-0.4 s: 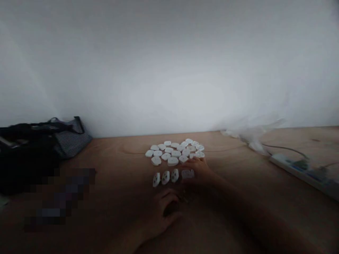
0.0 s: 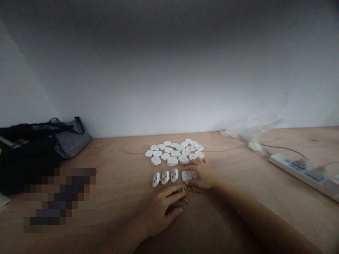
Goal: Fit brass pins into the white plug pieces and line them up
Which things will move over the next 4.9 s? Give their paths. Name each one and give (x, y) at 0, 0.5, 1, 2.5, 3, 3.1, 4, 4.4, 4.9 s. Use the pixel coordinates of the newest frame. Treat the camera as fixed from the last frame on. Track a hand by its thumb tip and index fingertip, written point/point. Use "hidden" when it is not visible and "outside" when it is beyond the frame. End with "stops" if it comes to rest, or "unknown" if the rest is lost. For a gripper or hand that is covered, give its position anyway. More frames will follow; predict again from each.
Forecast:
white plug piece: (186, 176) (189, 192) (189, 193) (185, 200) (186, 201) (185, 201) (186, 200) (187, 198) (191, 192)
left hand: (180, 210)/(187, 193) (178, 202)/(184, 198) (174, 195)/(178, 196) (181, 198)/(177, 202) (186, 203)/(180, 205) (186, 203)/(179, 206) (187, 224)/(181, 193) (185, 214)/(180, 193) (185, 211)/(185, 201)
right hand: (187, 183)/(184, 171) (190, 209)/(186, 185) (189, 206)/(186, 188) (183, 215)/(181, 193) (183, 216)/(182, 195) (184, 217)/(183, 196) (186, 219)/(182, 192) (187, 215)/(183, 191) (191, 205)/(189, 186)

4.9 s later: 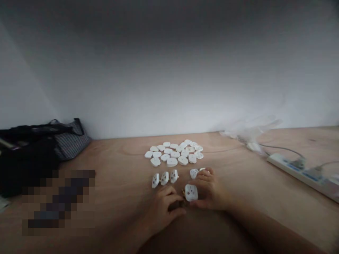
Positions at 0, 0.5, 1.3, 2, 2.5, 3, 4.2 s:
white plug piece: (191, 193) (190, 194) (186, 201) (184, 201) (186, 200) (183, 201) (182, 201)
brass pin: hidden (179, 201) (181, 196) (182, 195) hidden hidden hidden
left hand: (185, 211)/(185, 202) (178, 204)/(177, 204) (180, 194)/(180, 198) (182, 197)/(185, 196) (186, 218)/(183, 188) (185, 215)/(184, 189) (185, 215)/(182, 191)
right hand: (191, 205)/(189, 187) (191, 208)/(188, 188) (186, 214)/(182, 193) (185, 216)/(181, 186) (188, 218)/(184, 178) (188, 221)/(184, 183) (189, 197)/(186, 199)

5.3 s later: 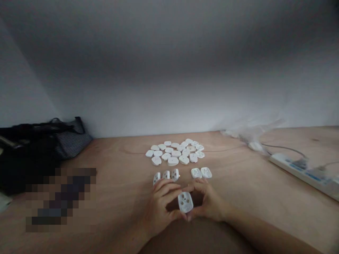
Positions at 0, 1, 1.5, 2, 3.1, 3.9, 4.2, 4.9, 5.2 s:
white plug piece: (185, 202) (184, 173) stops
white plug piece: (196, 173) (196, 173) (193, 189) (195, 188) (187, 198) (192, 192) (190, 194) (187, 199) (186, 201)
left hand: (188, 218)/(186, 192) (187, 220)/(194, 195) (179, 207)/(184, 199) (178, 196)/(179, 199) (185, 197)/(181, 196) (177, 196)/(179, 194) (177, 194)/(176, 200) (181, 196)/(183, 196) (181, 197)/(182, 195)
right hand: (187, 225)/(183, 196) (194, 179)/(189, 167) (194, 204)/(189, 183) (195, 199)/(194, 184) (186, 210)/(185, 193) (192, 204)/(190, 186) (191, 207)/(189, 189) (187, 217)/(184, 194) (186, 218)/(182, 194)

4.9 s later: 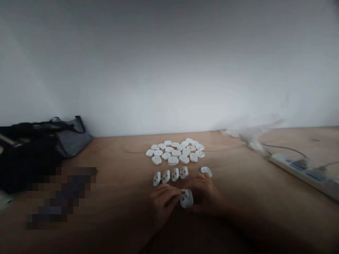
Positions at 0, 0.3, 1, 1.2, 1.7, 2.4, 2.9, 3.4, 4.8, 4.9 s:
white plug piece: (186, 198) (185, 201) (185, 200) (184, 201) (184, 200) (181, 198) (183, 200) (182, 200) (190, 192) (194, 179)
left hand: (180, 195)/(183, 196) (180, 196)/(182, 194) (187, 217)/(183, 190) (186, 215)/(184, 190) (185, 215)/(185, 189) (182, 212)/(180, 188) (185, 214)/(182, 190) (185, 214)/(181, 190) (186, 213)/(180, 194) (183, 208)/(180, 201)
right hand: (186, 217)/(184, 193) (185, 217)/(181, 194) (186, 221)/(183, 192) (186, 224)/(182, 193) (185, 223)/(185, 191) (190, 198)/(191, 200) (193, 195)/(187, 196) (191, 203)/(186, 204) (192, 204)/(190, 186) (196, 187)/(194, 173)

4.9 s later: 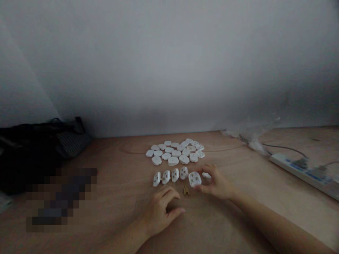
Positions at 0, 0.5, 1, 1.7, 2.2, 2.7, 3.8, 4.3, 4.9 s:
white plug piece: (195, 179) (192, 172) stops
white plug piece: (207, 174) (205, 171) (203, 190) (189, 195) (185, 193) (186, 196) (190, 197) (186, 201) (185, 206)
left hand: (184, 209)/(180, 201) (185, 214)/(191, 194) (180, 210)/(186, 201) (175, 196)/(177, 199) (177, 195)/(180, 196) (182, 197)/(181, 198) (172, 191)/(176, 193) (181, 195)/(181, 198) (185, 198)/(178, 195)
right hand: (196, 187)/(194, 174) (197, 178)/(195, 164) (205, 198)/(201, 185) (190, 209)/(189, 191) (186, 205)/(184, 188) (185, 207)/(184, 191) (191, 210)/(188, 191) (186, 216)/(184, 195) (184, 222)/(180, 199)

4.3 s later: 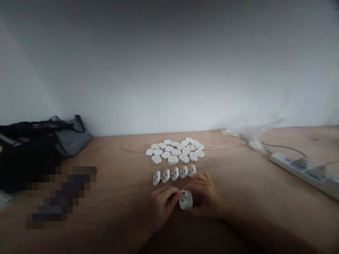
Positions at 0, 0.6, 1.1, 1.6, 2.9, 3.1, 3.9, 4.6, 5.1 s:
white plug piece: (185, 200) (184, 204) (184, 200) (178, 194) (182, 197) (183, 197) (183, 198) (188, 195) (200, 169)
brass pin: hidden hidden hidden hidden (192, 187) (191, 189) (187, 197) hidden hidden
left hand: (180, 194)/(180, 197) (184, 197)/(177, 194) (186, 219)/(182, 189) (180, 205)/(178, 185) (185, 211)/(183, 189) (185, 211)/(183, 188) (185, 209)/(183, 187) (187, 213)/(183, 187) (184, 223)/(190, 197)
right hand: (185, 215)/(183, 194) (184, 220)/(180, 198) (186, 219)/(181, 191) (185, 217)/(181, 191) (196, 187)/(188, 187) (194, 189)/(191, 190) (186, 203)/(182, 191) (189, 211)/(189, 189) (201, 174)/(198, 164)

